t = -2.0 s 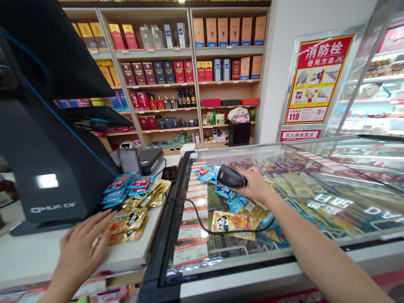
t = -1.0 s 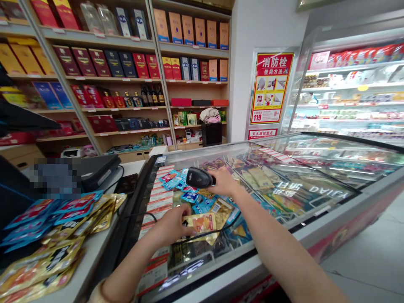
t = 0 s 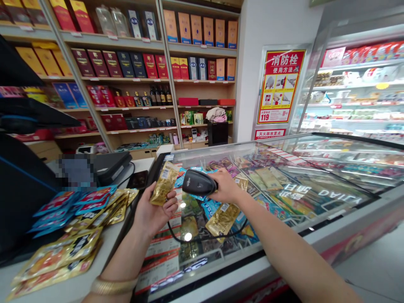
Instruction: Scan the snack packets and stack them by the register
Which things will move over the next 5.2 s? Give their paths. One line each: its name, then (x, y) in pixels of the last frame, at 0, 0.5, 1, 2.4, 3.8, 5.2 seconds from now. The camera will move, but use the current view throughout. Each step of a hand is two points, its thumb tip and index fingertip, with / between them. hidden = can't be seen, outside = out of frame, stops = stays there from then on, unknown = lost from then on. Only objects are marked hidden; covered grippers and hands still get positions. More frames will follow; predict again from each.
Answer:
black barcode scanner: (199, 183) (201, 179) (205, 177) (212, 177) (207, 183) (210, 180)
gold snack packet: (165, 183) (166, 182) (72, 239) (62, 245) stops
blue snack packet: hidden hidden hidden (186, 182) (176, 177) hidden
left hand: (161, 184)/(169, 188) (163, 184)/(172, 187) (70, 251)/(72, 231) (182, 189)/(181, 181) (173, 180)/(174, 178) unknown
right hand: (205, 195)/(206, 188) (207, 192)/(206, 186) (205, 190)/(206, 181) (214, 187)/(215, 181) (213, 192)/(213, 187) (211, 190)/(214, 183)

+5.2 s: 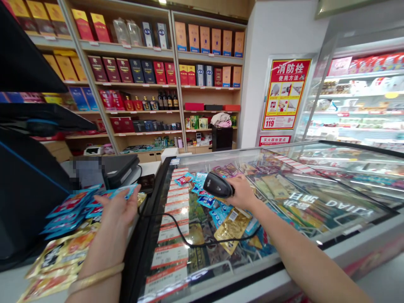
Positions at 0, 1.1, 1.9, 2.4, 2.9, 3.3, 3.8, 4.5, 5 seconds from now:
blue snack packet: hidden (203, 193) (183, 181) (185, 179) (144, 195) (149, 204) (157, 206) stops
blue snack packet: hidden hidden hidden (207, 200) (207, 200) (207, 200) (208, 201) (180, 186) (179, 186)

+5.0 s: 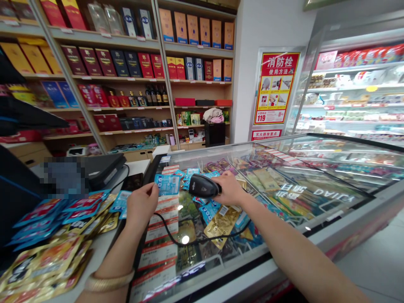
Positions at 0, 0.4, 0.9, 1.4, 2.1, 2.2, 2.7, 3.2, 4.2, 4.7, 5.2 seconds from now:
black barcode scanner: (204, 186) (204, 187) (206, 186) (211, 178) (213, 176) (212, 176) (211, 177) (204, 185) (215, 174) (225, 166) (225, 165)
blue snack packet: (167, 184) (166, 185) (134, 204) (136, 204) (140, 203) stops
blue snack packet: (201, 200) (201, 200) (201, 200) (201, 200) (201, 200) (202, 198) (196, 195) (175, 178) (139, 173) (135, 179) (130, 185)
left hand: (155, 186)/(159, 187) (155, 187)/(159, 190) (114, 197)/(115, 194) (150, 188)/(147, 180) (203, 207)/(205, 200) (203, 202)/(202, 198) (189, 200)/(189, 198) (167, 183)/(162, 186) (132, 185)/(123, 186) unknown
right hand: (209, 197)/(212, 191) (210, 197)/(212, 192) (211, 196)/(211, 191) (216, 189)/(215, 182) (216, 186)/(217, 179) (215, 187)/(217, 180) (215, 187)/(216, 181) (209, 196)/(210, 189) (219, 184)/(217, 178) (229, 175)/(228, 170) (226, 175)/(228, 170)

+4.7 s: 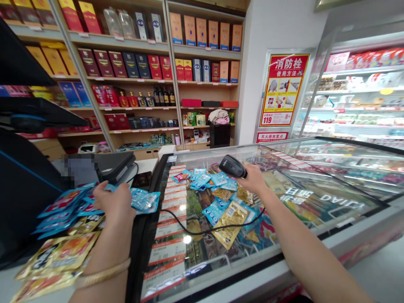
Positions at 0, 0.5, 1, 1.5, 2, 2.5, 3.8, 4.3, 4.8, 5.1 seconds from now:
black barcode scanner: (232, 167) (232, 166) (227, 167) (225, 169) (225, 171) (225, 172) (220, 178) (220, 177) (222, 175) (222, 174)
blue snack packet: (146, 176) (141, 182) (136, 189) stops
gold snack packet: (222, 194) (222, 194) (222, 194) (222, 194) (222, 194) (223, 196) (182, 176) (164, 197) (142, 224) (133, 236)
right hand: (236, 177)/(236, 171) (233, 176)/(235, 172) (231, 178)/(231, 172) (229, 179)/(230, 174) (230, 181)/(229, 175) (230, 182)/(228, 175) (224, 188)/(223, 182) (225, 187)/(223, 181) (227, 185)/(225, 180) (227, 184)/(226, 179)

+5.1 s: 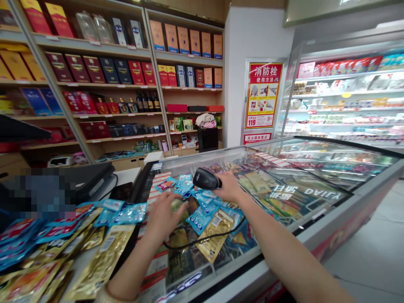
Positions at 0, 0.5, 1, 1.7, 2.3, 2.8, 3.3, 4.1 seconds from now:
black barcode scanner: (206, 179) (206, 179) (201, 189) (200, 190) (207, 182) (211, 176) (216, 169) (213, 173)
blue snack packet: (200, 219) (192, 213) (170, 197) (168, 196) (105, 216) (107, 238) (114, 247) (114, 247)
gold snack packet: (215, 235) (215, 235) (215, 235) (215, 235) (215, 235) (215, 235) (221, 232) (170, 191)
left hand: (182, 203)/(180, 200) (187, 221)/(182, 209) (166, 196)/(160, 195) (165, 195)/(159, 194) (99, 217)/(103, 211) (105, 228)/(104, 221) (215, 249)/(211, 236) (172, 195)/(161, 195)
right hand: (211, 189)/(211, 185) (211, 189)/(210, 183) (207, 198)/(207, 192) (206, 199)/(206, 194) (211, 192)/(208, 185) (217, 186)/(215, 181) (220, 180)/(221, 174) (217, 183)/(216, 176)

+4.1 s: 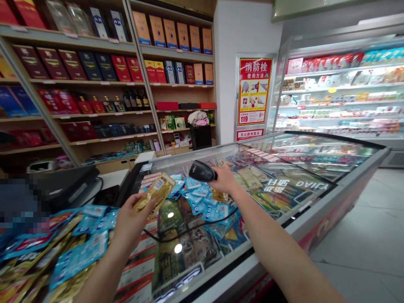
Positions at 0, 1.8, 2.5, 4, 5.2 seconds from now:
black barcode scanner: (203, 172) (209, 166) (211, 164) (189, 187) (196, 180)
gold snack packet: (155, 193) (97, 235) stops
blue snack packet: hidden (173, 188) (173, 188) (152, 191) (98, 220)
left hand: (157, 197)/(147, 198) (94, 233)/(83, 225) (175, 188)/(165, 189) (151, 196)/(147, 201) (86, 220)/(78, 218)
right hand: (206, 182)/(206, 175) (211, 176)/(213, 171) (212, 174)/(216, 168) (196, 196)/(197, 189) (202, 190)/(200, 184)

